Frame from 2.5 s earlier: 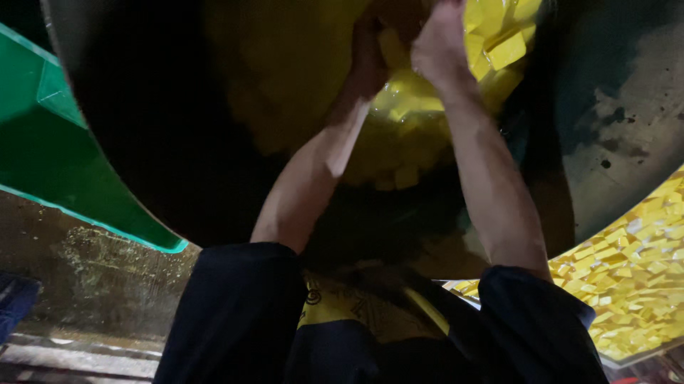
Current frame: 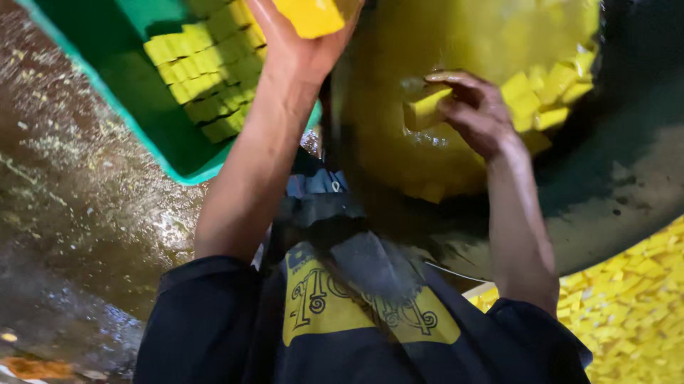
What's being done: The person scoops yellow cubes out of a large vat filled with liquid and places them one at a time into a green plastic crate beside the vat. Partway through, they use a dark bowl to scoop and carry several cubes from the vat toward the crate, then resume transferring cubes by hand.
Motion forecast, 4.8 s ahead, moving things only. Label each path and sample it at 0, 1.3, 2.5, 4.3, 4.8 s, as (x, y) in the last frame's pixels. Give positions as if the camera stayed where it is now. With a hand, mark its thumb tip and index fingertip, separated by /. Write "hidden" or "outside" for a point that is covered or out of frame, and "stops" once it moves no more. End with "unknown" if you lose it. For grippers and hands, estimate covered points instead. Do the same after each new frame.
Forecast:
left hand: outside (211, 81)/(226, 80) (433, 201)/(436, 191) unknown
right hand: (438, 109)/(433, 83) outside (449, 189)/(456, 192) (477, 133)/(492, 124) (460, 123)/(470, 116)

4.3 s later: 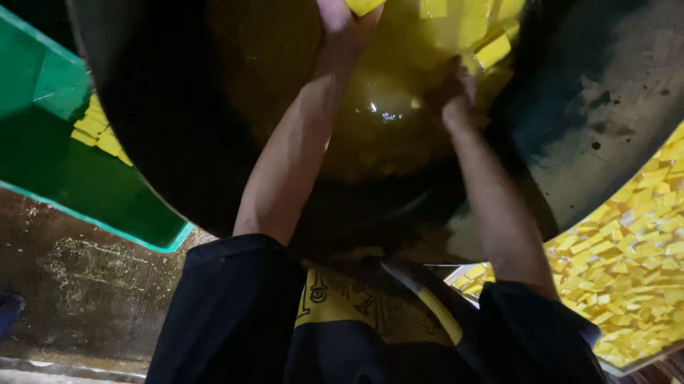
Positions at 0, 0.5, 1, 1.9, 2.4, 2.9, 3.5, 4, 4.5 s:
small handful of yellow tofu cubes: hidden hidden (219, 161) (61, 74) hidden hidden hidden hidden hidden
right hand: (432, 81)/(447, 63) (411, 79)/(419, 65) (221, 176)/(212, 147) (50, 86)/(64, 75) (120, 113)/(125, 99) (418, 115)/(425, 99) (449, 93)/(448, 85) unknown

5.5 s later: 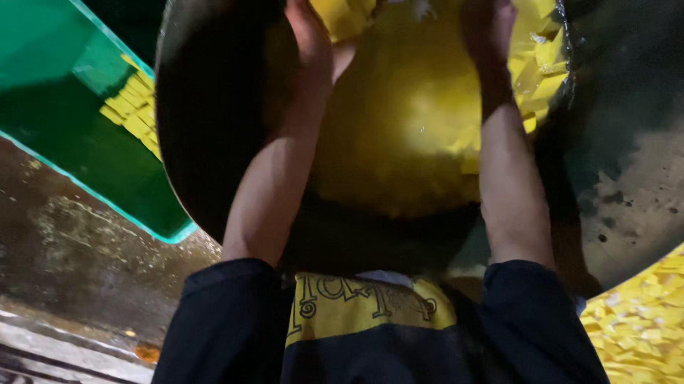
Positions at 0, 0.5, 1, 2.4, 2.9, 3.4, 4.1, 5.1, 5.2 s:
right hand: (451, 21)/(470, 18) (409, 57)/(413, 48) (419, 68)/(416, 43) unknown

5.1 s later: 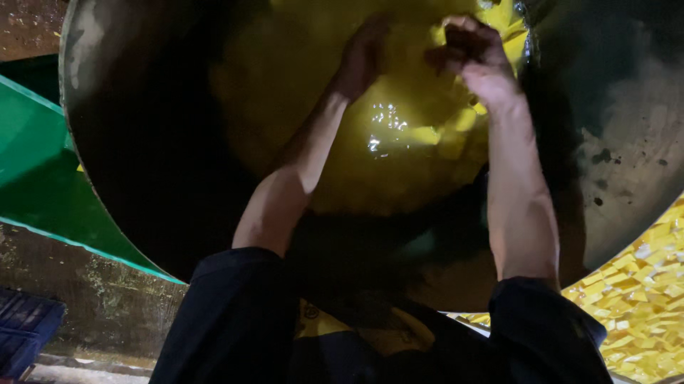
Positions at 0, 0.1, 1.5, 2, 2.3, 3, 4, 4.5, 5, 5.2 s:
stack of yellow tofu cubes: hidden (385, 48) (319, 40) (359, 45) (369, 40) (155, 122) hidden hidden hidden hidden
left hand: (388, 17)/(408, 4) (375, 19)/(400, 7) (284, 22)/(301, 7) (357, 22)/outside (363, 17)/outside (99, 131)/(114, 102) unknown
right hand: (466, 62)/(466, 27) (452, 62)/(450, 44) outside (371, 52)/(377, 36) (413, 17)/(411, 41) (320, 189)/(313, 154) unknown

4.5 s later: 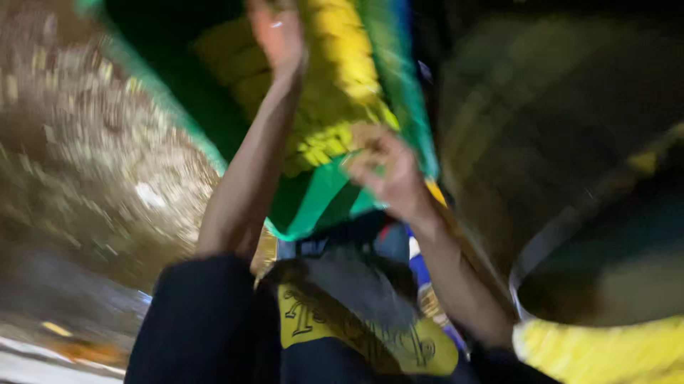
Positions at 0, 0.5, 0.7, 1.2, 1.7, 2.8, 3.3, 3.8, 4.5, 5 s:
small handful of yellow tofu cubes: hidden hidden hidden hidden hidden hidden hidden (602, 196) (335, 100) hidden
left hand: outside (583, 202)/(599, 190) (480, 207)/(488, 198) (523, 169)/(524, 157) (568, 91)/(564, 86) unknown
right hand: (352, 157)/(354, 130) (566, 190)/(577, 180) (504, 183)/(511, 173) (533, 169)/(527, 156) (552, 60)/(553, 59) (520, 168)/(535, 150) (504, 134)/(513, 129) (605, 209)/(601, 166) (333, 104)/(318, 56) outside

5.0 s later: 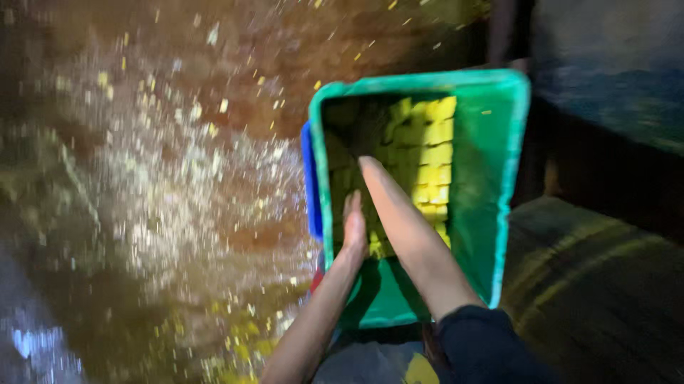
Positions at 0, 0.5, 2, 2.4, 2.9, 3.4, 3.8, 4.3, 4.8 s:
green plastic crate: (417, 192) (422, 210) hidden hidden hidden hidden hidden hidden (359, 156)
left hand: (357, 190)/(352, 187) (501, 168)/(477, 138) outside outside outside outside outside outside outside
right hand: (348, 110)/(357, 96) outside outside outside outside outside outside outside outside

